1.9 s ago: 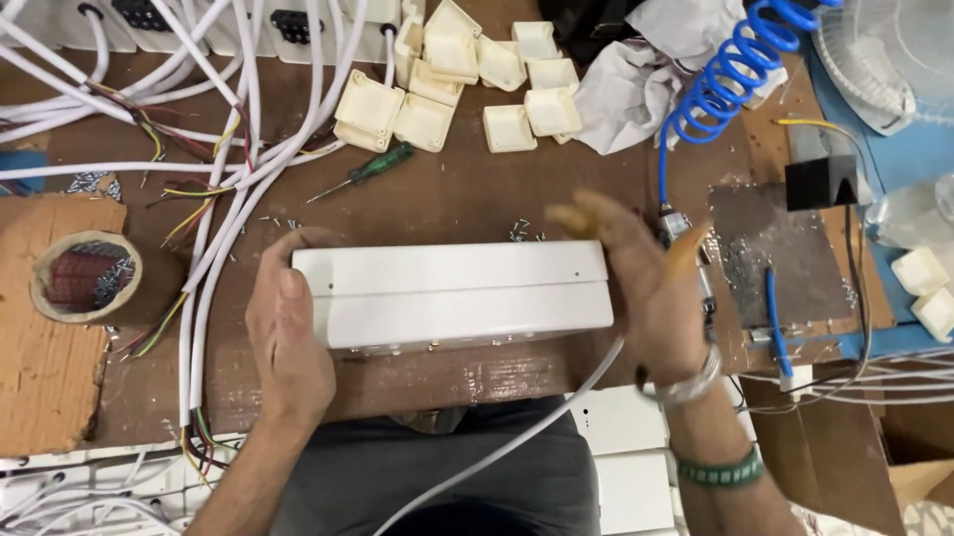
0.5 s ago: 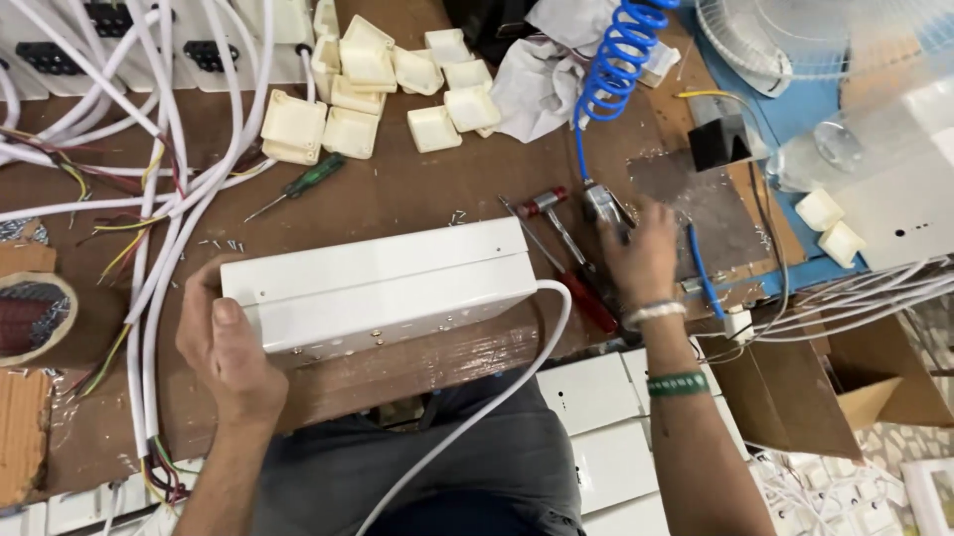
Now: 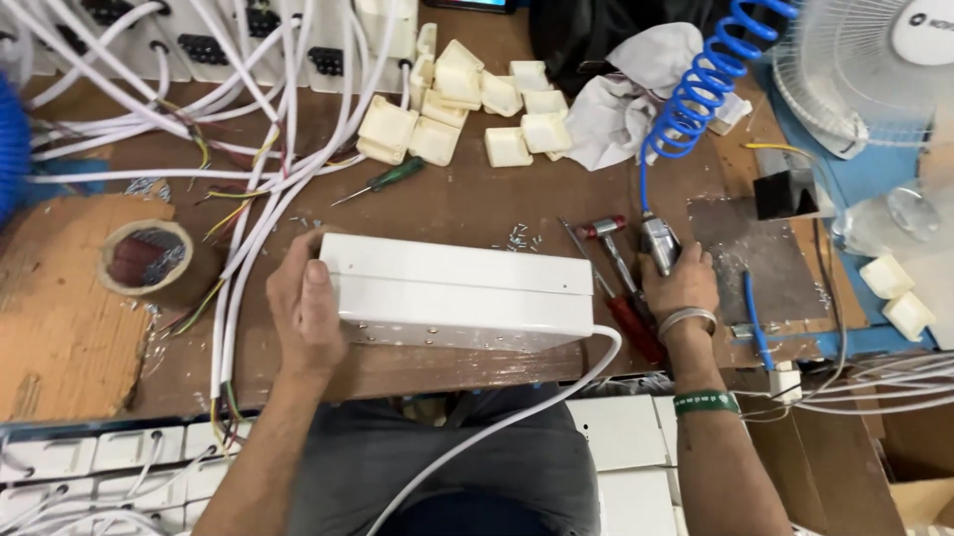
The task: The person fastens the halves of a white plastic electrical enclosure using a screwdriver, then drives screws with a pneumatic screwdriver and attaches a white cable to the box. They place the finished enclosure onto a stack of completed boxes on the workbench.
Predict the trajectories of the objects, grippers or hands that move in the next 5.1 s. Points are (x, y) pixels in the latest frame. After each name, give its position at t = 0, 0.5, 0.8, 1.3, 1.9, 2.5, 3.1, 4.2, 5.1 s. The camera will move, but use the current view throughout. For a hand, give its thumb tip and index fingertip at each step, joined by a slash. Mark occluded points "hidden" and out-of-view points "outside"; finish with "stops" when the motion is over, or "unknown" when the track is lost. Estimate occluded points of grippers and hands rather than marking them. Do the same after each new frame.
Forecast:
silver pneumatic screwdriver: (662, 250) (684, 247) (734, 240) (711, 310) (753, 305) (717, 322) (719, 320) (721, 166) (683, 154)
white electrical enclosure with cable: (455, 292) (453, 294) (435, 294) (446, 289) (446, 289) (446, 289) (446, 289) (451, 271) (447, 280)
left hand: (305, 268)/(344, 239) (314, 272)/(345, 240) (303, 274)/(325, 241) (125, 277)/(124, 278) (143, 263)/(160, 258) (481, 394)/(484, 379) (489, 397)/(494, 381) (578, 298)/(570, 265) (580, 320)/(545, 250)
right hand: (640, 262)/(681, 253) (664, 237)/(684, 245) (770, 205)/(721, 190) (695, 311)/(677, 306) (721, 307)/(687, 285) (743, 304)/(681, 275) (734, 305)/(673, 275) (705, 160)/(676, 135) (603, 192)/(602, 150)

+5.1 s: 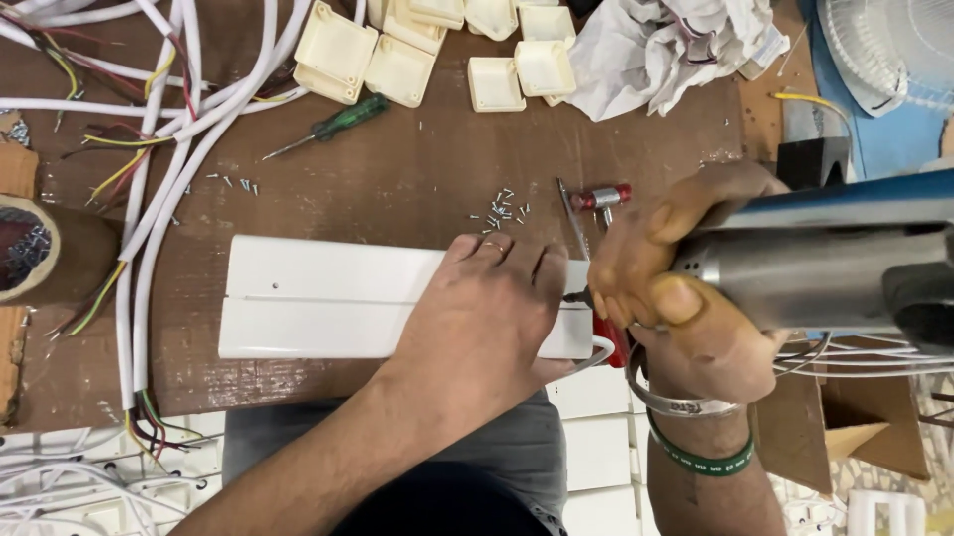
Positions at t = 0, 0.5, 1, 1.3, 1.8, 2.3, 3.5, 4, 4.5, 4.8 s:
silver pneumatic screwdriver: (812, 265) (812, 266) (825, 263) (830, 252) (845, 268) (825, 330) (833, 279) (823, 274) (804, 314) (800, 300)
white electrical enclosure with cable: (405, 301) (407, 296) (413, 294) (416, 292) (415, 293) (412, 289) (423, 296) stops
left hand: (570, 363)/(539, 269) (572, 353)/(543, 258) (598, 355)/(537, 276) (599, 354)/(535, 282) (600, 354)/(536, 281) (598, 349)/(538, 283) (566, 369)/(538, 280) stops
right hand: (657, 295)/(672, 224) (641, 295)/(664, 233) (637, 301)/(665, 237) (630, 305)/(640, 239) (647, 310)/(688, 259) (609, 332)/(667, 289) (619, 302)/(670, 258) (613, 303)/(662, 270) (589, 327)/(641, 300) (589, 315)/(638, 269)

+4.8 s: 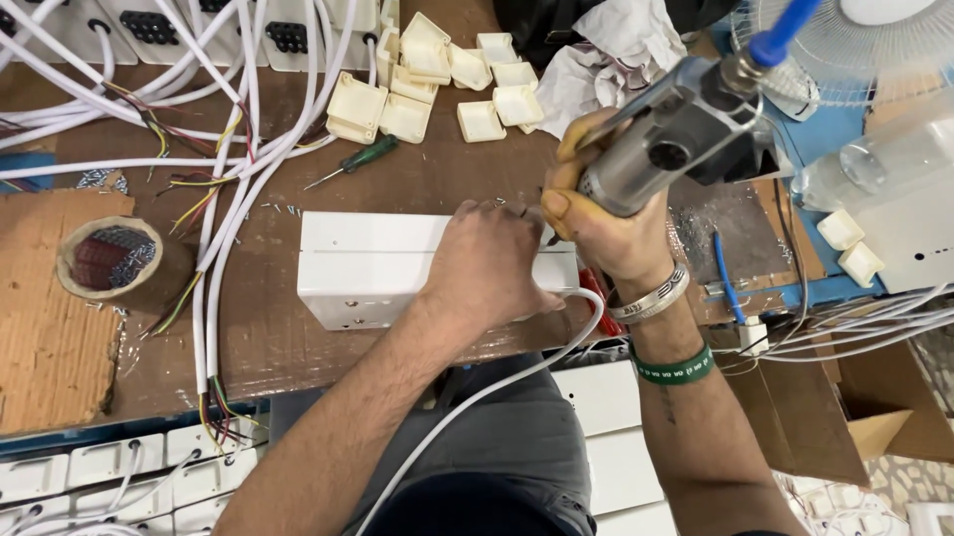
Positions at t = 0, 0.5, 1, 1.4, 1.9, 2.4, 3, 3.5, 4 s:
left hand: (552, 303)/(522, 239) (549, 299)/(524, 237) (560, 301)/(519, 245) (557, 304)/(512, 256) stops
right hand: (547, 200)/(568, 160) (551, 201)/(578, 163) (552, 197)/(576, 140) (556, 203)/(591, 162) (554, 207)/(590, 164) (544, 211)/(574, 158) stops

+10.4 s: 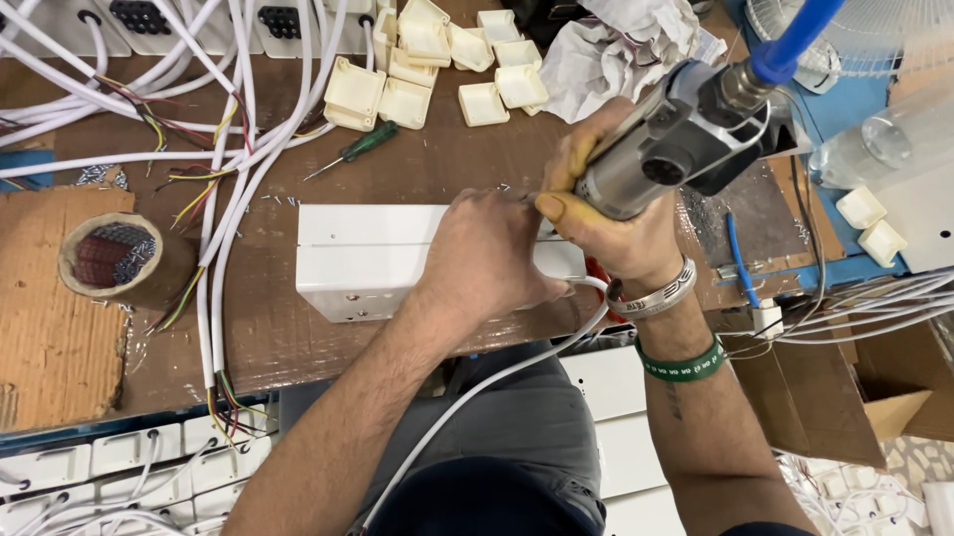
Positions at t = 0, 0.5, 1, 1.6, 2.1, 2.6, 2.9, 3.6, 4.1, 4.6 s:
silver pneumatic screwdriver: (662, 152) (665, 150) (670, 149) (669, 148) (662, 149) (664, 149) (664, 149) (665, 149) (662, 147) (634, 143)
right hand: (539, 207)/(576, 157) (539, 206)/(569, 147) (539, 201)/(575, 142) (541, 206)/(576, 144) (540, 207)/(570, 141) (541, 206)/(570, 140) (541, 208)/(578, 150) (542, 207)/(579, 153) (539, 207)/(573, 147) (526, 208)/(560, 124)

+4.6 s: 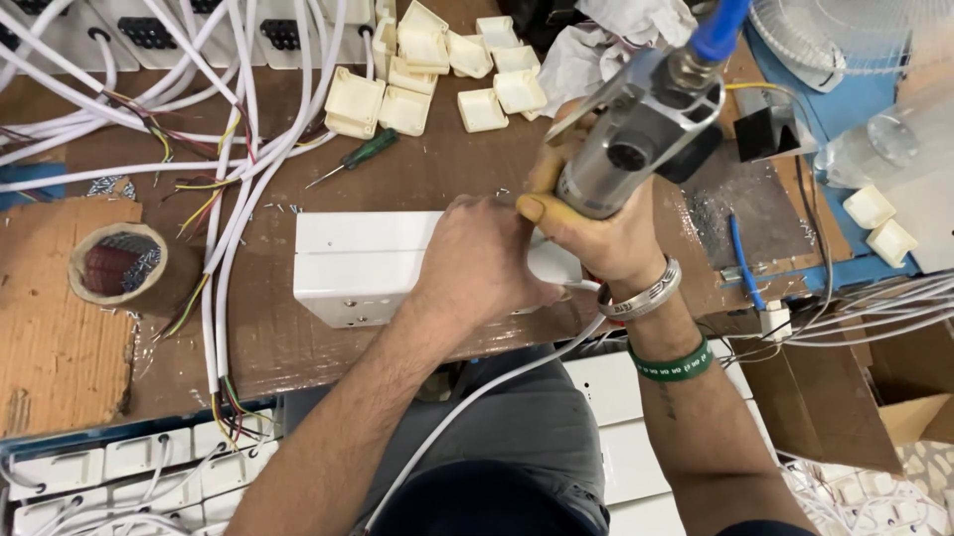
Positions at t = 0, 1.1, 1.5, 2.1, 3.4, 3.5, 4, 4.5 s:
silver pneumatic screwdriver: (626, 144) (640, 139) (652, 132) (644, 132) (649, 138) (646, 137) (637, 135) (817, 111)
left hand: (547, 284)/(520, 245) (562, 294)/(511, 248) (559, 294)/(512, 246) (555, 293)/(510, 247) (559, 292)/(510, 245) (563, 294)/(509, 245) (554, 292)/(511, 246) (559, 285)/(533, 203)
right hand: (520, 211)/(552, 126) (529, 206)/(562, 143) (533, 202)/(564, 135) (529, 204)/(556, 133) (533, 209)/(565, 145) (531, 208)/(558, 137) (527, 209)/(556, 144) (726, 132)/(731, 101)

